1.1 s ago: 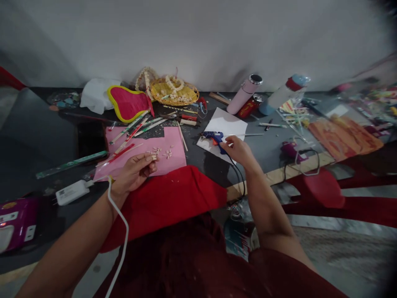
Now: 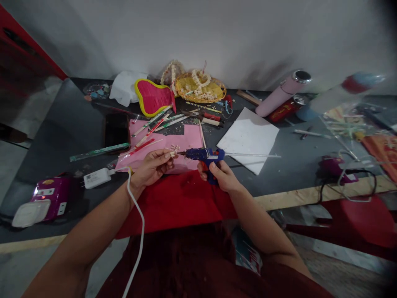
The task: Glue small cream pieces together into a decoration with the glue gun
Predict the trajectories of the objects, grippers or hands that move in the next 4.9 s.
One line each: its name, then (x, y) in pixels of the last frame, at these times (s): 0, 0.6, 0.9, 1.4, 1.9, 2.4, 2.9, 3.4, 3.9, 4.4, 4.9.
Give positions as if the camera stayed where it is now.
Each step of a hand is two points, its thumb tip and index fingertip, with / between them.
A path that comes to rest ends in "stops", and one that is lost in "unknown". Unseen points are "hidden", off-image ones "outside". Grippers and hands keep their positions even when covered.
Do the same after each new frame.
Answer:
blue hot glue gun: (208, 157) (206, 159) (206, 158) (206, 158) (239, 136) (239, 137) stops
right hand: (211, 164)/(203, 164) (209, 166)/(203, 165) (209, 166)/(203, 167) (209, 167)/(203, 167) (246, 134)/(232, 148) (233, 137)/(235, 135) (191, 156)/(183, 155) (183, 159)/(180, 160) (184, 159)/(178, 157) (185, 160)/(177, 160) (182, 163)/(177, 161)

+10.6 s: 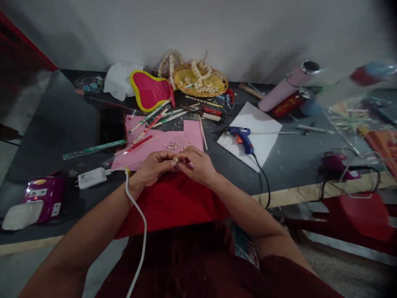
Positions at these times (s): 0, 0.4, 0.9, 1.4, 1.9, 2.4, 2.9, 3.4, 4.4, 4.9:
left hand: (178, 163)/(181, 160) (178, 163)/(180, 161) (177, 163)/(180, 160) (177, 164)/(179, 164) (178, 167)/(177, 169) (179, 163)/(180, 163) (178, 164)/(180, 163) (176, 161)/(182, 157) (177, 162)/(183, 159) (177, 163)/(181, 162)
right hand: (179, 162)/(176, 159) (179, 162)/(175, 159) (178, 162)/(174, 159) (177, 169)/(174, 158) (175, 169)/(173, 166) (180, 162)/(176, 160) stops

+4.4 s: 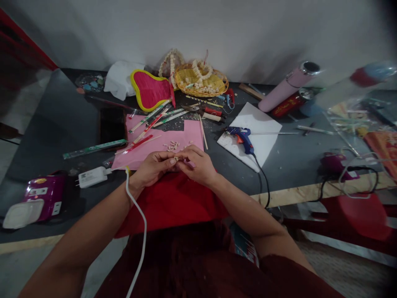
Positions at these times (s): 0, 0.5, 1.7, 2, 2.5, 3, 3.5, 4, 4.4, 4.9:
small cream decoration: (176, 158) (177, 162) (177, 161) (177, 162) (177, 160) (177, 161) (178, 162) (186, 151) (188, 149) (179, 158)
left hand: (177, 162)/(183, 158) (178, 163)/(181, 161) (177, 162)/(180, 160) (177, 162)/(179, 163) (177, 163)/(178, 159) (176, 164)/(178, 161) (177, 164)/(179, 163) (174, 156)/(174, 162) (175, 161)/(176, 162) (176, 161)/(180, 158)
right hand: (179, 162)/(175, 157) (180, 164)/(173, 159) (178, 165)/(174, 158) (179, 163)/(174, 160) (179, 163)/(173, 158) (180, 164)/(175, 160) (179, 164)/(176, 161) (188, 156)/(187, 153) (189, 153)/(189, 149) (181, 163)/(179, 159)

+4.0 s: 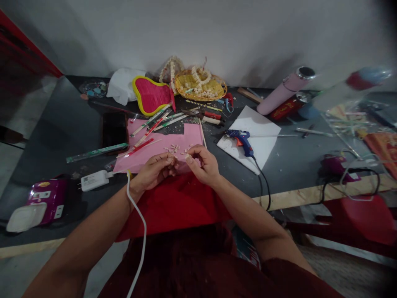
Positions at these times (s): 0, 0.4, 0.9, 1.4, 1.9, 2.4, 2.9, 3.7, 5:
small cream decoration: (187, 155) (188, 152) (179, 162) (178, 165) (177, 166) (183, 162) (205, 118) (209, 80) hidden
left hand: (175, 160)/(175, 165) (176, 164)/(176, 165) (177, 164)/(180, 161) (179, 167)/(180, 167) (178, 167)/(180, 165) (175, 166)/(179, 163) (177, 165)/(180, 162) (175, 164)/(178, 162) (172, 170)/(175, 159)
right hand: (188, 159)/(187, 157) (189, 156)/(189, 153) (182, 166)/(180, 162) (178, 168)/(177, 166) (177, 168)/(175, 166) (183, 166)/(181, 162) (207, 122)/(205, 117) (212, 88)/(208, 85) (191, 187)/(189, 185)

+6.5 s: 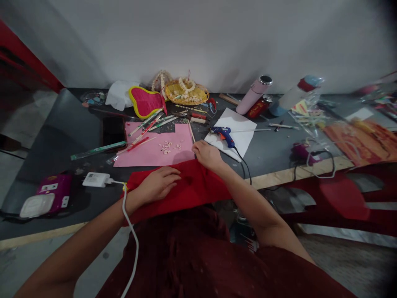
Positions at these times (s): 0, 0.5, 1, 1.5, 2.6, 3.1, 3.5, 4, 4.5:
left hand: (175, 185)/(185, 180) (174, 184)/(183, 177) (175, 182)/(180, 178) (172, 181)/(181, 176) (173, 183)/(182, 180) (138, 140)/(141, 133) (149, 139)/(148, 132) (146, 134)/(142, 125) (159, 149)/(158, 140)
right hand: (193, 149)/(192, 150) (188, 149)/(188, 150) (176, 158)/(176, 158) (193, 150)/(192, 151) (191, 158)/(190, 159) (222, 152)/(223, 160) (217, 158)/(218, 158) (206, 152)/(204, 149) (174, 146)/(168, 148)

